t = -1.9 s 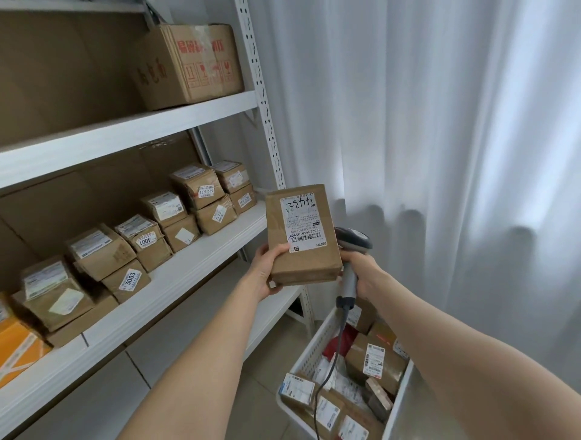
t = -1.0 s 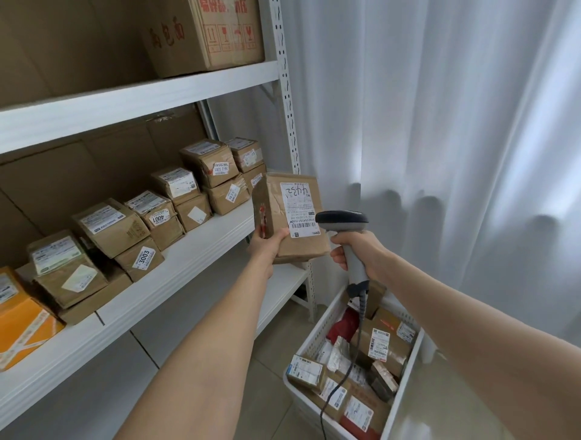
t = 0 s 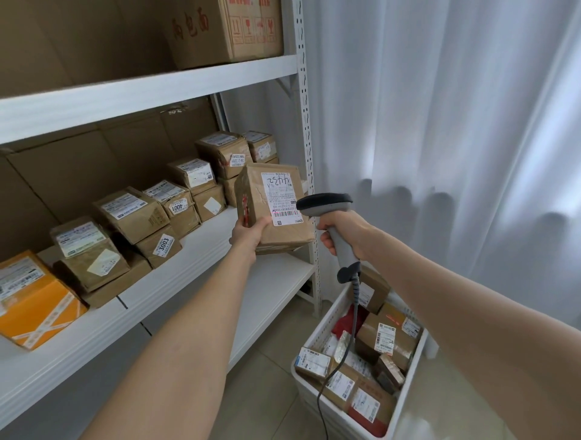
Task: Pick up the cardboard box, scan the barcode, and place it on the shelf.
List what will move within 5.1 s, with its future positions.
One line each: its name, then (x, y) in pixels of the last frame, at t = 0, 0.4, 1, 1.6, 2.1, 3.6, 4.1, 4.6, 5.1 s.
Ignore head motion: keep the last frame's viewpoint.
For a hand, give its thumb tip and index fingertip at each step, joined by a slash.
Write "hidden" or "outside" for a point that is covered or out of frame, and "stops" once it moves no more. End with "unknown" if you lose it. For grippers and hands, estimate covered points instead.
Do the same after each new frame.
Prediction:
handheld barcode scanner: (334, 225) (310, 230) (286, 265) (150, 265) outside (202, 292) (391, 289) (448, 275) (438, 258)
cardboard box marked 4432: (274, 207) (257, 213) (220, 243) (48, 273) outside outside hidden hidden hidden
left hand: (271, 215)/(257, 214) (250, 220)/(237, 221) (215, 256)/(200, 256) (1, 294)/(15, 306) outside (151, 274)/(149, 265) (329, 279)/(320, 267) (393, 266)/(383, 258) (398, 263)/(389, 257)
right hand: (317, 229)/(318, 230) (295, 236)/(297, 236) (267, 273)/(270, 273) (108, 269)/(137, 260) outside (179, 288)/(187, 290) (376, 272)/(372, 280) (436, 260)/(432, 269) (427, 250)/(427, 257)

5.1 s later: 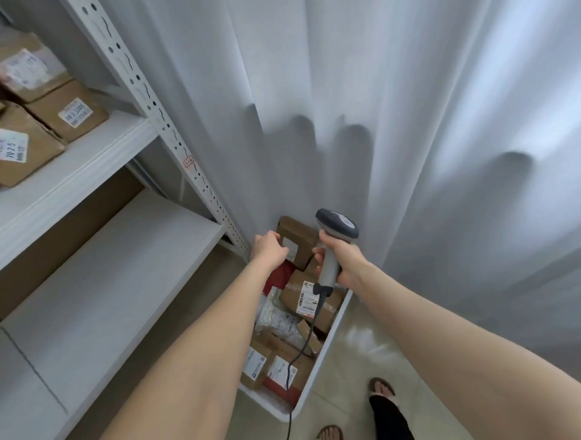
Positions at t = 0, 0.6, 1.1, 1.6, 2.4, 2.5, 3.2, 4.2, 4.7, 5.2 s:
handheld barcode scanner: (333, 243) (332, 248) (330, 251) (317, 241) (271, 184) (259, 184) (199, 229) (95, 307) outside outside
wide creased cardboard box with yellow-cornered label: (297, 239) (297, 239) (291, 242) (278, 248) (211, 194) (202, 198) (166, 221) (148, 253) (108, 267) (72, 302)
left hand: (284, 248)/(277, 236) (300, 245)/(300, 227) (305, 241)/(309, 227) (283, 230)/(263, 229) (178, 199)/(149, 200) (151, 201)/(132, 209) (92, 263)/(82, 249) (55, 316)/(61, 287) outside/(3, 310) outside
right hand: (316, 233)/(319, 241) (320, 243)/(322, 249) (320, 246)/(320, 251) (304, 238)/(304, 243) (247, 183)/(259, 180) (229, 186)/(244, 181) (165, 231)/(181, 223) (66, 313)/(69, 318) outside outside

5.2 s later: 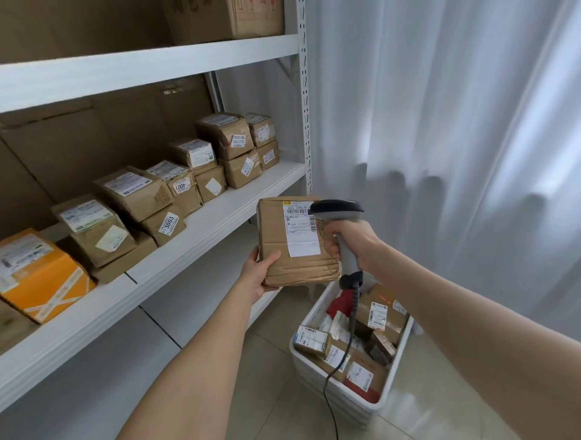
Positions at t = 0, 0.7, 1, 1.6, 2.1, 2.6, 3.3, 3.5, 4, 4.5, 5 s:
handheld barcode scanner: (342, 230) (208, 260) (29, 291) outside outside outside (245, 271) (331, 271) (390, 278) (365, 296) (348, 321)
wide creased cardboard box with yellow-cornered label: (298, 240) (138, 248) outside outside outside outside outside hidden hidden hidden hidden
left hand: (281, 253)/(268, 246) (81, 284)/(76, 292) outside outside outside outside (188, 258)/(182, 244) (263, 266)/(255, 251) (338, 276)/(330, 263) (323, 321)/(319, 302) (312, 351)/(319, 324)
right hand: (326, 234)/(328, 235) (175, 265)/(197, 260) outside/(31, 284) outside outside outside (224, 267)/(230, 271) (309, 261)/(311, 269) (375, 263)/(376, 276) (354, 291)/(354, 296) (340, 316)/(340, 320)

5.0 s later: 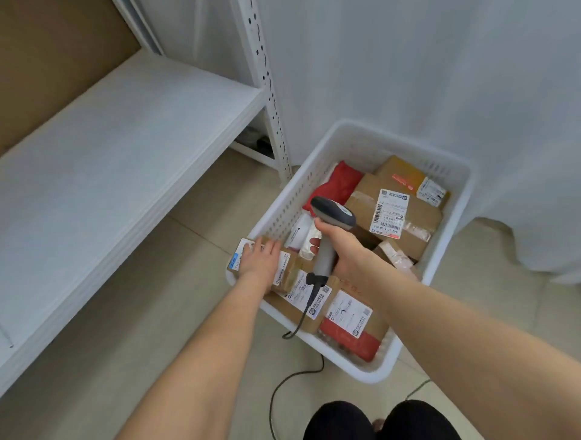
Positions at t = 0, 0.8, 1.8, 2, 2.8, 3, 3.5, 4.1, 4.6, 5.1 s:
handheld barcode scanner: (330, 232) (378, 13) hidden hidden hidden hidden hidden hidden hidden hidden
small cardboard box with blue-cornered label: (263, 264) (248, 54) hidden hidden hidden hidden hidden hidden hidden hidden
left hand: (261, 285)/(275, 236) (287, 95)/outside unknown
right hand: (312, 223)/(312, 230) outside/(329, 48) unknown

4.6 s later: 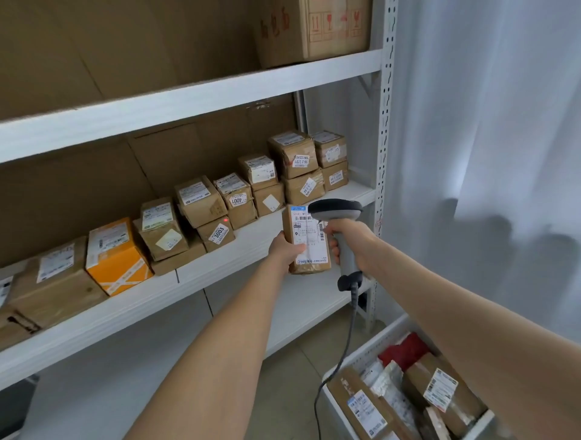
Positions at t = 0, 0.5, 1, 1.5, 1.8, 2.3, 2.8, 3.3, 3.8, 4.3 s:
handheld barcode scanner: (341, 230) (311, 200) (262, 172) (263, 176) (267, 176) (294, 185) (410, 250) (491, 335) (493, 394) (484, 431)
small cardboard box with blue-cornered label: (307, 239) (251, 197) (217, 163) (233, 173) (234, 175) (228, 174) stops
left hand: (304, 247)/(296, 236) (248, 198)/(243, 199) (208, 169)/(208, 169) (216, 170)/(220, 170) (214, 170)/(222, 170) (246, 168)/(244, 157) (361, 229)/(357, 219) (434, 313)/(428, 298) (439, 393)/(446, 380) (433, 425)/(450, 417)
right hand: (323, 234)/(325, 236) (295, 196)/(302, 200) (247, 168)/(257, 172) (251, 173)/(259, 176) (253, 173)/(261, 176) (281, 182)/(287, 185) (395, 240)/(397, 246) (474, 317)/(477, 325) (479, 375)/(482, 383) (472, 415)/(474, 421)

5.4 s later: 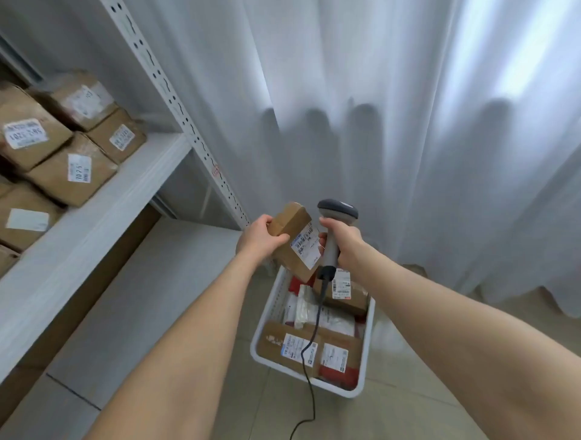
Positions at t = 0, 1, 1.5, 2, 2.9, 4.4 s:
handheld barcode scanner: (335, 230) (322, 179) (337, 177) (332, 176) (273, 192) outside
flat taped cardboard box with white and blue label: (296, 241) (242, 180) (247, 169) (240, 167) (180, 198) outside
left hand: (289, 235)/(276, 222) (187, 92)/(197, 115) (241, 206)/(228, 192) (233, 200)/(228, 192) (178, 235)/(176, 227) outside
right hand: (317, 224)/(322, 231) (279, 187)/(282, 184) (304, 171)/(309, 177) (303, 185)/(304, 189) (238, 207)/(240, 207) outside

